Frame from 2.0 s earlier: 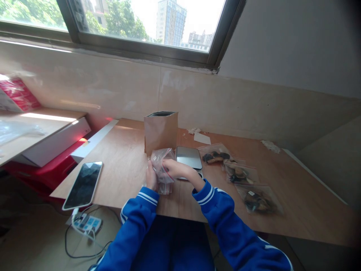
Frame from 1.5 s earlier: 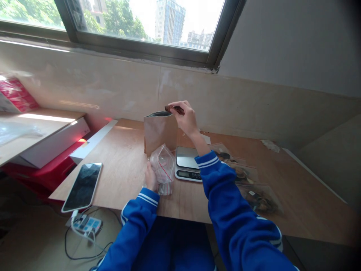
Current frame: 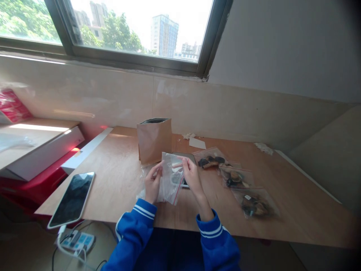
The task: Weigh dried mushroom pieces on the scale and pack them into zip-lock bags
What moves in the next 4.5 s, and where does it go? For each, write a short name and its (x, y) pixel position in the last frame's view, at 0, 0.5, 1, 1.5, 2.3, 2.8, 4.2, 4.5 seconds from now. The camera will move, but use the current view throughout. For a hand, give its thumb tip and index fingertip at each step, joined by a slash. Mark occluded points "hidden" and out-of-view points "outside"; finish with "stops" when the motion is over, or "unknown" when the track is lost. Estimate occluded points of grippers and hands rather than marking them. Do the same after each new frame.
clear zip-lock bag: (171, 178) (163, 174) (160, 179) (158, 182) (158, 182) (158, 182) hidden hidden
clear zip-lock bag: (210, 160) (210, 160) (212, 160) (223, 155) (184, 192) (176, 178) (168, 171) (163, 170)
left hand: (162, 169)/(163, 163) (147, 168)/(145, 160) (162, 180)/(163, 170) (166, 179)/(169, 171) (182, 181)/(179, 190) (178, 179)/(180, 187) (160, 164)/(163, 162) (158, 164)/(160, 162)
right hand: (183, 158)/(178, 158) (184, 185)/(188, 176) (208, 168)/(204, 158) (233, 160)/(230, 159) (195, 180)/(195, 176) (183, 184)/(177, 184) (169, 168)/(167, 163) (160, 177)/(159, 160)

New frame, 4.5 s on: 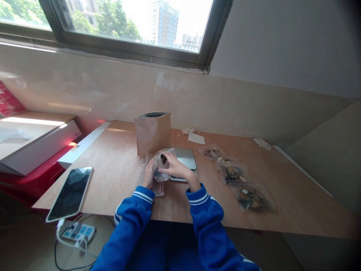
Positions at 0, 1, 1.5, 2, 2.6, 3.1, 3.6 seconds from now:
clear zip-lock bag: (162, 166) (153, 159) (153, 159) (153, 160) (156, 165) (158, 164) (161, 165)
handful of dried mushroom pieces: (164, 159) (171, 133) (159, 111) (161, 118) hidden hidden hidden
left hand: (156, 159)/(159, 157) (150, 160)/(153, 161) unknown
right hand: (159, 172)/(157, 155) (168, 133)/(166, 128) (157, 113)/(155, 109) (155, 118)/(155, 120) (157, 161)/(159, 165) (152, 181)/(153, 167) (157, 183)/(158, 174)

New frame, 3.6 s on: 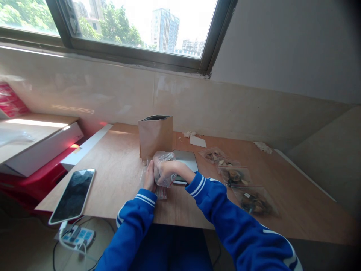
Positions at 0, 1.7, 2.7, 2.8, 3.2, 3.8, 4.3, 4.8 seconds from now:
brown kraft paper pouch: (156, 135) (156, 135) (162, 142) (164, 145) (156, 136) stops
clear zip-lock bag: (163, 168) (155, 166) (162, 170) (163, 171) (173, 176) (175, 176) (163, 181) (163, 181)
right hand: (160, 185)/(160, 177) (155, 117)/(151, 108) (171, 143)/(174, 133) (174, 150)/(182, 138) (178, 160)/(182, 159) (173, 180)/(177, 173) (235, 197)/(240, 192) (262, 201)/(261, 199)

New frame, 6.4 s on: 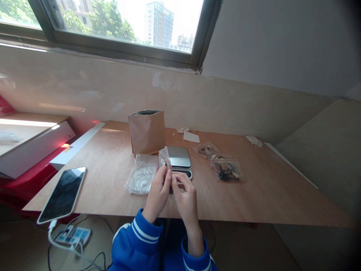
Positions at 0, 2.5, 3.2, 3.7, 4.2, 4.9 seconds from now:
clear zip-lock bag: (166, 166) (148, 158) stops
handful of dried mushroom pieces: hidden (150, 155) (157, 144) (151, 98) (147, 109) (142, 115)
left hand: (171, 172)/(171, 179) (149, 160)/(152, 158) (143, 158)/(152, 155) stops
right hand: (174, 177)/(168, 179) (146, 159)/(144, 155) (152, 142)/(152, 144) (144, 96)/(148, 99) (139, 105)/(143, 110) (137, 105)/(146, 117)

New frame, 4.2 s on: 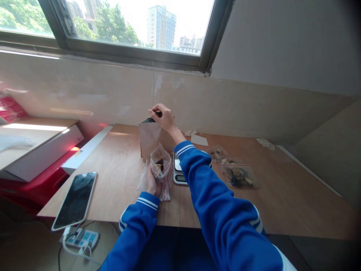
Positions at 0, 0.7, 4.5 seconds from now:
handful of dried mushroom pieces: (157, 114) (153, 120) hidden
right hand: (150, 110)/(153, 114) (147, 110)/(156, 122) (161, 170)/(159, 166)

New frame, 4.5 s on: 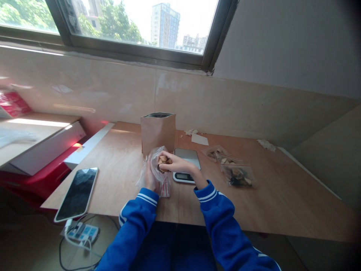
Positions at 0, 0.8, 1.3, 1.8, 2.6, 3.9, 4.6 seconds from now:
clear zip-lock bag: hidden (159, 164) (160, 165) (163, 166) hidden (155, 175) (155, 175)
clear zip-lock bag: (240, 175) (240, 175) (240, 175) (240, 175) (240, 175) (187, 181) (181, 167)
handful of dried mushroom pieces: (165, 160) (158, 112) hidden hidden hidden hidden hidden
right hand: (161, 167)/(159, 163) (155, 115)/(153, 112) (151, 115)/(156, 123) (167, 148)/(169, 147) (211, 157)/(207, 157) (196, 199)/(182, 199) (187, 186)/(184, 182)

